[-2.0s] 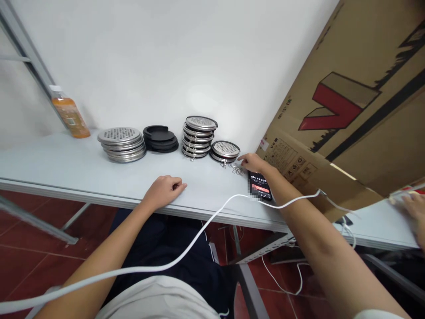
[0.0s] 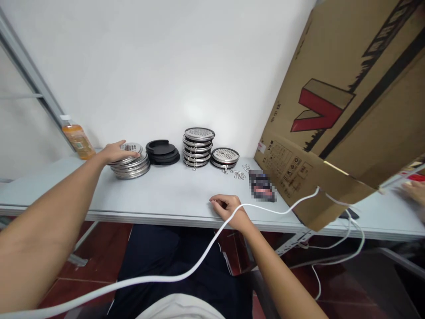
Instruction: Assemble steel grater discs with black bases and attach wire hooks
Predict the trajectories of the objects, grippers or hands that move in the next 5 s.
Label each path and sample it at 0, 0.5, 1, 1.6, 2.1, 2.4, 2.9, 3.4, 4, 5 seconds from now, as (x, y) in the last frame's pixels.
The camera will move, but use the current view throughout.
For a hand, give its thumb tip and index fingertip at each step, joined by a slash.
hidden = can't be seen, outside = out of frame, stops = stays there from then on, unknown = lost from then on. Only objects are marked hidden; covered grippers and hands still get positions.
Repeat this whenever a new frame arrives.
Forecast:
silver perforated steel disc: (128, 150) (192, 177) (209, 195) (205, 194) (206, 194) (206, 191) (221, 173) (230, 170) (201, 178) (164, 190)
left hand: (139, 154)/(124, 142) (194, 193)/(192, 160) (204, 217)/(208, 177) (201, 213)/(197, 175) (202, 212)/(196, 173) (201, 212)/(193, 172) (200, 212)/(192, 171) (202, 205)/(203, 190) (195, 175)/(192, 166) (188, 190)/(189, 185)
right hand: (213, 203)/(209, 204) (211, 189)/(212, 180) (211, 214)/(212, 179) (207, 214)/(208, 179) (207, 213)/(206, 187) (208, 208)/(209, 189) (227, 180)/(227, 173) (239, 173)/(234, 170) (229, 172)/(200, 173) (213, 192)/(217, 187)

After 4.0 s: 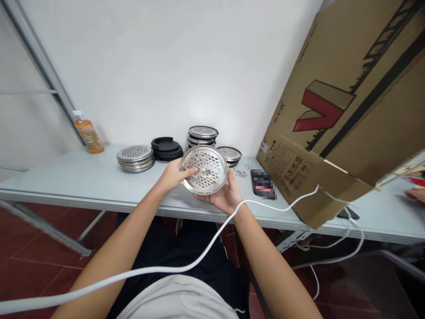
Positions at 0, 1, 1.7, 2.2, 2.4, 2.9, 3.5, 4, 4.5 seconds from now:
silver perforated steel disc: (204, 170) (168, 182) (172, 184) stops
gold-tinted perforated steel disc: hidden (210, 187) (216, 180) (214, 177) (214, 177) (214, 177) (221, 191) (222, 197) (221, 186)
left hand: (198, 169)/(196, 161) (191, 184)/(192, 179) (214, 181)/(208, 170) (208, 178)/(203, 171) (208, 179)/(203, 170) (210, 179)/(204, 171) (214, 184)/(213, 178) (217, 189)/(216, 177) (217, 189)/(209, 170)
right hand: (231, 166)/(203, 167) (215, 188)/(218, 183) (220, 181)/(226, 168) (233, 173)/(228, 168) (231, 174)/(225, 167) (223, 177)/(223, 167) (229, 176)/(228, 173) (234, 188)/(229, 182) (232, 181)/(231, 178)

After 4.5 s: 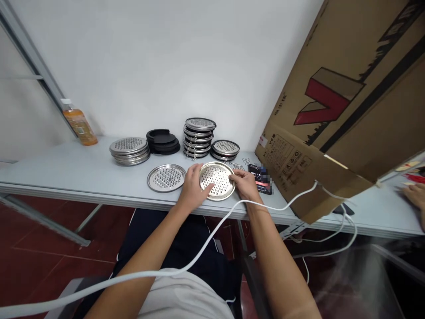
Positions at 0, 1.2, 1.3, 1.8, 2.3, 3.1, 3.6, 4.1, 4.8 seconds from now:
silver perforated steel disc: (167, 177) (169, 178) (168, 178) (160, 154) (215, 163) (214, 170) (212, 173) (212, 177) (211, 180)
left hand: (213, 183)/(205, 164) (173, 193)/(169, 176) (171, 189)/(167, 174) (135, 153)/(159, 151) (200, 151)/(206, 159) (199, 167)/(200, 164) (197, 169)/(198, 167) (196, 173)/(197, 174) (196, 176)/(195, 174)
right hand: (229, 176)/(228, 173) (249, 167)/(253, 167) (246, 167)/(249, 166) (236, 167)/(237, 167) (230, 163)/(230, 157) (220, 190)/(230, 159) (220, 189)/(225, 167) (219, 192)/(224, 172) (219, 195)/(222, 174)

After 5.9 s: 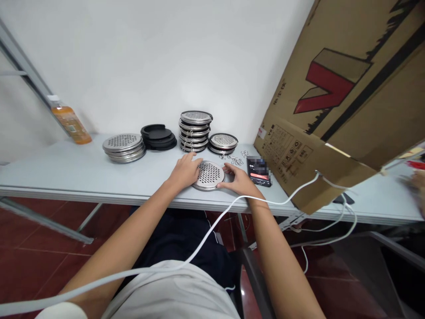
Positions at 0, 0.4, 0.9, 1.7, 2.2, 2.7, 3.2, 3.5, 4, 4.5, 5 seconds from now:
silver perforated steel disc: (207, 175) (209, 176) (198, 173) (182, 170) stops
left hand: (200, 168)/(204, 161) (225, 180)/(221, 165) unknown
right hand: (216, 186)/(222, 162) (232, 162)/(232, 155) (225, 168)/(225, 163) (223, 173)/(222, 170) (222, 173)/(221, 170) (222, 174)/(221, 170) (222, 174)/(221, 170) (237, 160)/(234, 161) (238, 157)/(235, 158) (238, 160)/(237, 157) (239, 162)/(237, 161)

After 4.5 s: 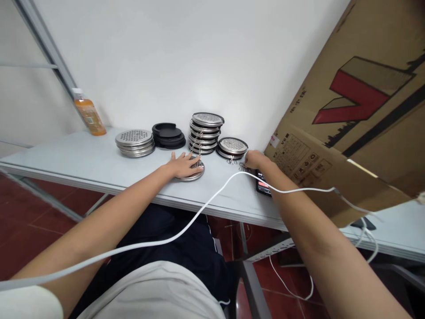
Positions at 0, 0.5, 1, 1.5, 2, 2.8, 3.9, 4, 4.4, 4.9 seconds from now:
small wire hook: hidden hidden hidden hidden hidden (239, 157) (226, 168) (225, 167) (229, 170) (231, 173)
left hand: (205, 168)/(201, 157) (186, 148)/(190, 154) (152, 144)/(166, 153) (149, 143)/(166, 154) (150, 143)/(168, 155) (164, 148)/(171, 158) (226, 166)/(222, 179) (225, 167)/(223, 179) (228, 172)/(232, 175) (233, 177)/(229, 176)
right hand: (247, 167)/(246, 164) (248, 169)/(246, 167) (247, 167)/(243, 166) (245, 167)/(243, 165) (243, 166)/(244, 163) (241, 158)/(243, 161) (254, 161)/(254, 158) (251, 161)/(253, 159) (247, 159)/(251, 157) (247, 160)/(248, 158)

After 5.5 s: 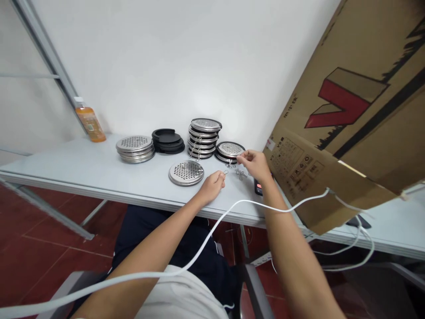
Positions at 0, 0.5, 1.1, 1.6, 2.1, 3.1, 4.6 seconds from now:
small wire hook: (225, 173) (220, 174) (228, 178) (229, 178) (231, 178) (230, 180) (231, 182)
small wire clip: (237, 160) (224, 176) (232, 177) (232, 178) (236, 176) (232, 181) (233, 184)
left hand: (225, 174)/(224, 183) (222, 173)/(217, 180) (224, 178)/(223, 188) (229, 180)/(227, 190) (230, 180)/(227, 189) stops
right hand: (237, 159)/(239, 162) (225, 173)/(227, 176) (234, 178)/(234, 175) (232, 178)/(235, 180) (237, 176)/(235, 179) (231, 181)/(232, 184) (234, 184)/(229, 185)

